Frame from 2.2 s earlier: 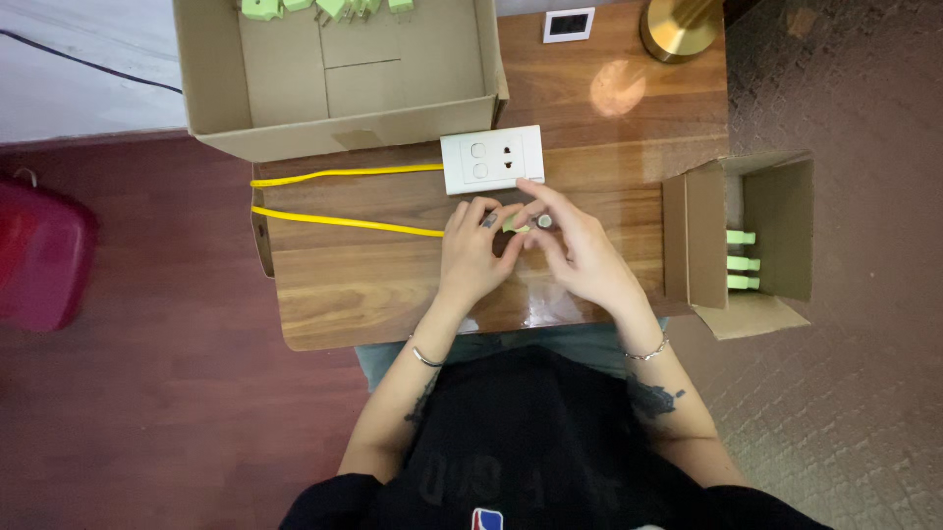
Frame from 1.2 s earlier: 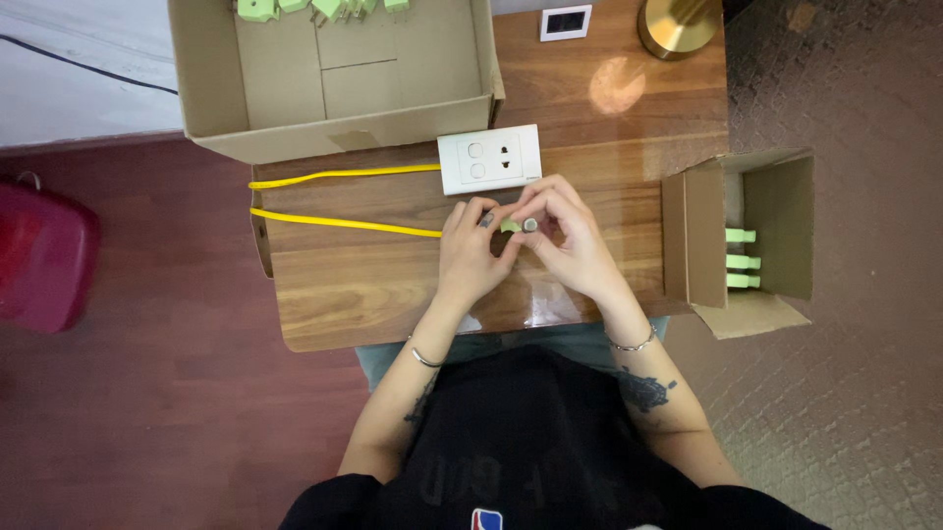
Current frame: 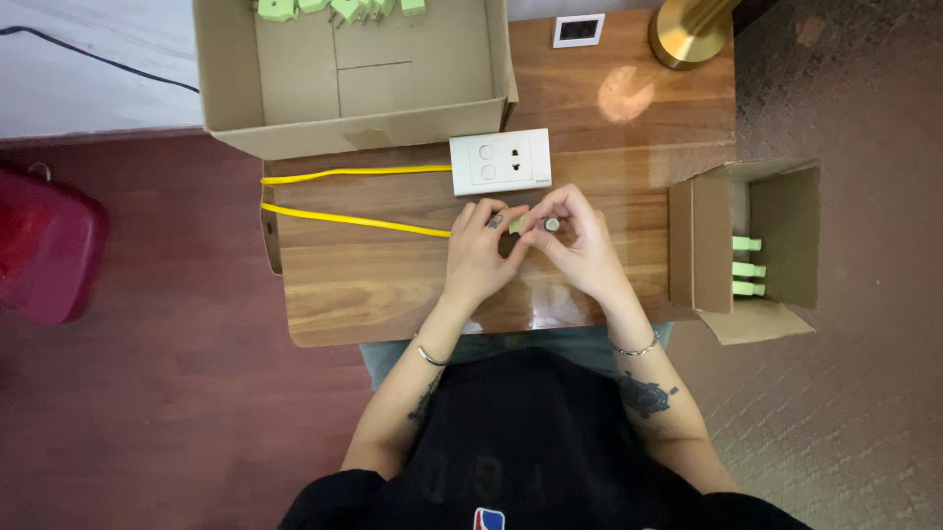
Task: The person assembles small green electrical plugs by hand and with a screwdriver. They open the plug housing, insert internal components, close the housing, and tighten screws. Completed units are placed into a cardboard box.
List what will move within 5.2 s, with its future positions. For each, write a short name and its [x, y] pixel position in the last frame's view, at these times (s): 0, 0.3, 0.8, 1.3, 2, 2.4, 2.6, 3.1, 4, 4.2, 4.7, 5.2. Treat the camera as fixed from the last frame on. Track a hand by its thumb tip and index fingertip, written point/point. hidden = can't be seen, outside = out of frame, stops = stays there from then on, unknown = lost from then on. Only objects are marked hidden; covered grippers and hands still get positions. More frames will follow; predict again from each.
clear-handled screwdriver: [548, 224] [545, 211] [543, 220] [545, 210] [548, 205] [547, 224] [544, 220] [544, 209] [533, 218] [534, 218] [596, 202] [613, 173]
right hand: [521, 234]/[534, 214] [545, 213]/[522, 201] [519, 230]/[532, 211] [532, 226]/[520, 193] [550, 214]/[528, 181] [518, 236]/[542, 213] [520, 232]/[534, 213] [522, 234]/[532, 193] [523, 228]/[524, 210] [525, 225]/[525, 211] [592, 202]/[605, 195] [613, 197]/[617, 191]

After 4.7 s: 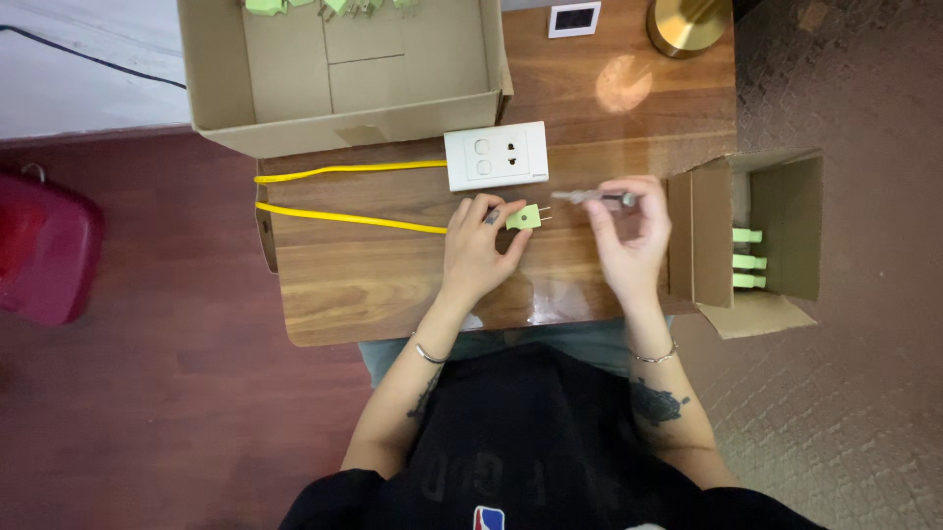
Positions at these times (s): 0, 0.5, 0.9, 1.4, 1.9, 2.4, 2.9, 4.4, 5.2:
clear-handled screwdriver: [592, 196] [609, 165] stops
green plug cover: [523, 216] [525, 217] [524, 217] [522, 218] [528, 223] [522, 232] [522, 232] [544, 204] [538, 206]
metal plug prong: [545, 208] [545, 208] [546, 208] [544, 208] [547, 214] [543, 227] stops
metal plug prong: [547, 218] [547, 218] [547, 219] [546, 217] [549, 225] [543, 236] stops
left hand: [528, 233]/[523, 208] [529, 232]/[524, 207] [529, 234]/[522, 208] [526, 235]/[518, 208] [528, 238]/[521, 213] [519, 250]/[519, 222] [498, 246]/[496, 224] [495, 243]/[497, 240] [494, 238]/[498, 234]
right hand: [588, 196]/[602, 188] [610, 190]/[614, 183] [604, 195]/[602, 189] [563, 217]/[555, 191] [566, 216]/[559, 191] [532, 242]/[533, 223] [525, 244]/[528, 221] [554, 212]/[547, 191] [553, 214]/[542, 203]

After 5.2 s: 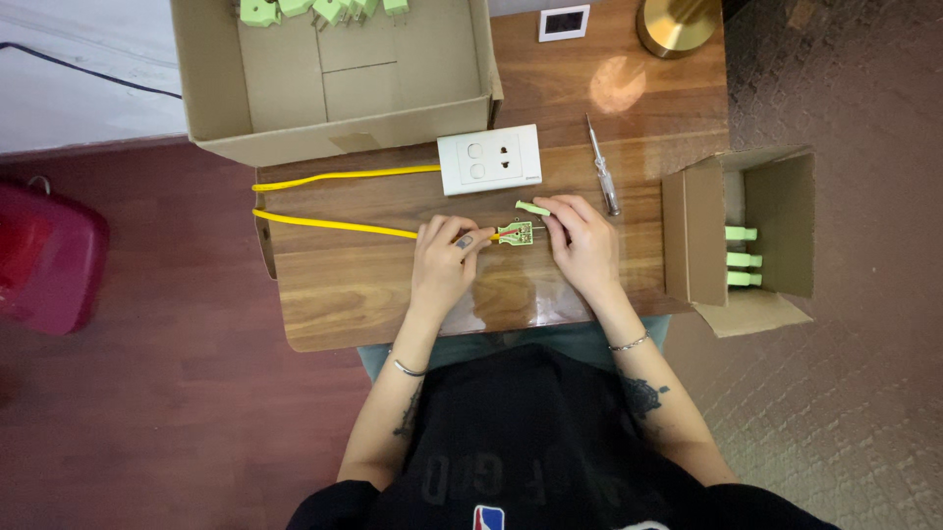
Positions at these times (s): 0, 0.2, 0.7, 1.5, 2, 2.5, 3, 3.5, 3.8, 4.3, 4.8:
green plug cover: [532, 208] [532, 208] [547, 201] stops
right hand: [547, 215]/[536, 205] [549, 216]/[536, 203] [559, 210]/[551, 199] [559, 218]/[552, 209] [543, 231]/[540, 228] [546, 225]/[545, 225] [557, 221]/[558, 221] [558, 221]/[555, 219] [544, 235]/[543, 231] [538, 241]/[538, 235] [548, 232]/[550, 232]

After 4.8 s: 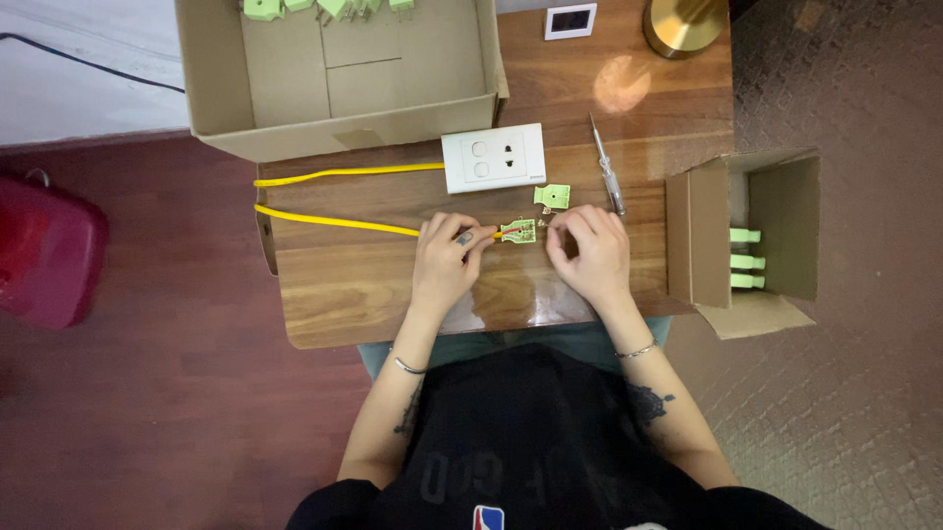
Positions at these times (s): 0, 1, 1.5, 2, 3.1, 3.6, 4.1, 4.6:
left hand: [491, 237]/[495, 234] [492, 238]/[495, 235] [491, 239]/[494, 235] [482, 245]/[492, 239] [481, 206]/[487, 204] [476, 208]/[482, 205] [474, 210]/[478, 205] [520, 251]/[513, 223]
right hand: [552, 231]/[553, 231] [550, 233]/[549, 227] [532, 244]/[533, 219] stops

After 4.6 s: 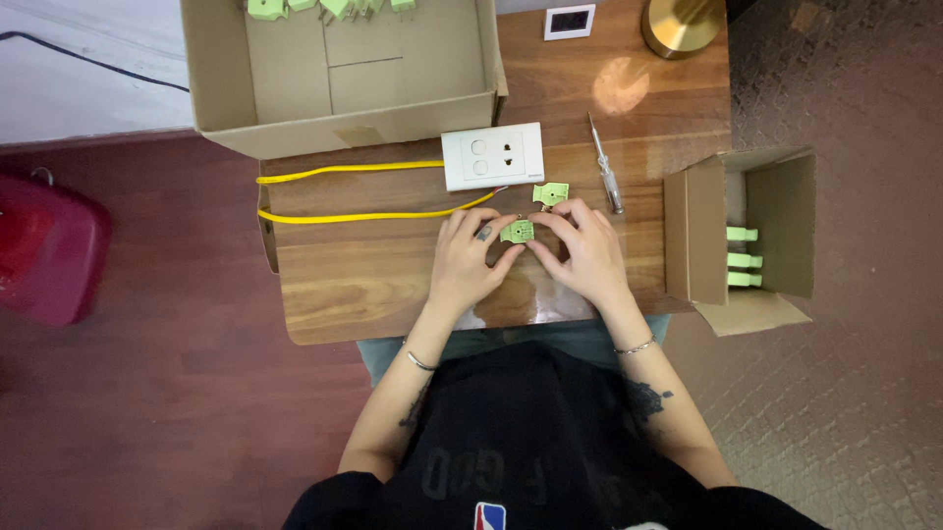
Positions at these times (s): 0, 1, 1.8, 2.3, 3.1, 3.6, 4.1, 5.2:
metal plug prong: [547, 206] [547, 206] [547, 206] [547, 206] [551, 210] [551, 211] [540, 228] [533, 228]
metal plug prong: hidden [549, 218] [537, 237] [537, 237] [541, 236] [541, 236] [541, 238] [533, 238]
right hand: [532, 244]/[531, 218] [555, 227]/[557, 224] [543, 238]/[543, 235] [541, 238]/[541, 236] [561, 219]/[562, 218] [561, 219]/[561, 217] [549, 226]/[548, 226] [533, 236]/[534, 228]

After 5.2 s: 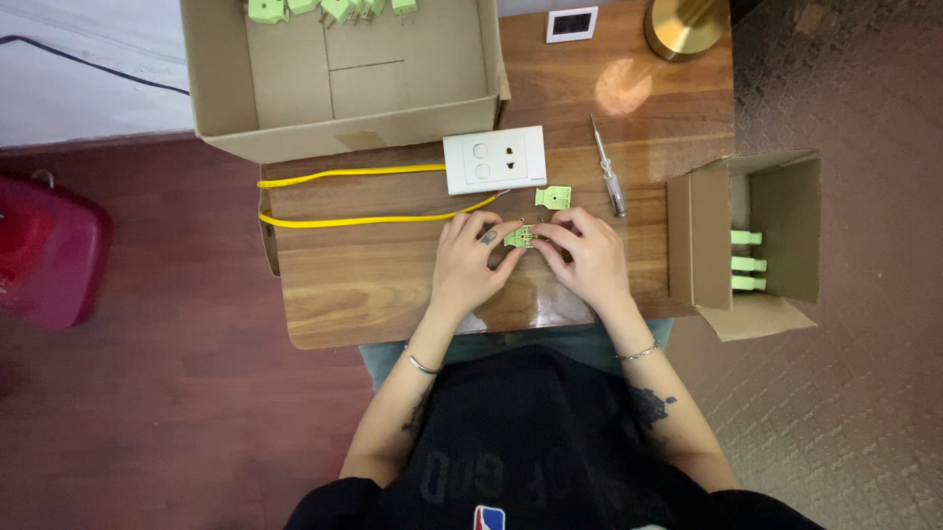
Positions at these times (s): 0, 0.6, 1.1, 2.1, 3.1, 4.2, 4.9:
green plug cover: [554, 197] [551, 197] [555, 203] [561, 204] [568, 199] [529, 235] [527, 236]
right hand: [535, 239]/[536, 231] [562, 216]/[551, 199] [558, 220]/[558, 201] [572, 211]/[568, 194] [561, 214]/[581, 194] [533, 247]/[535, 225] [529, 248]/[530, 225]

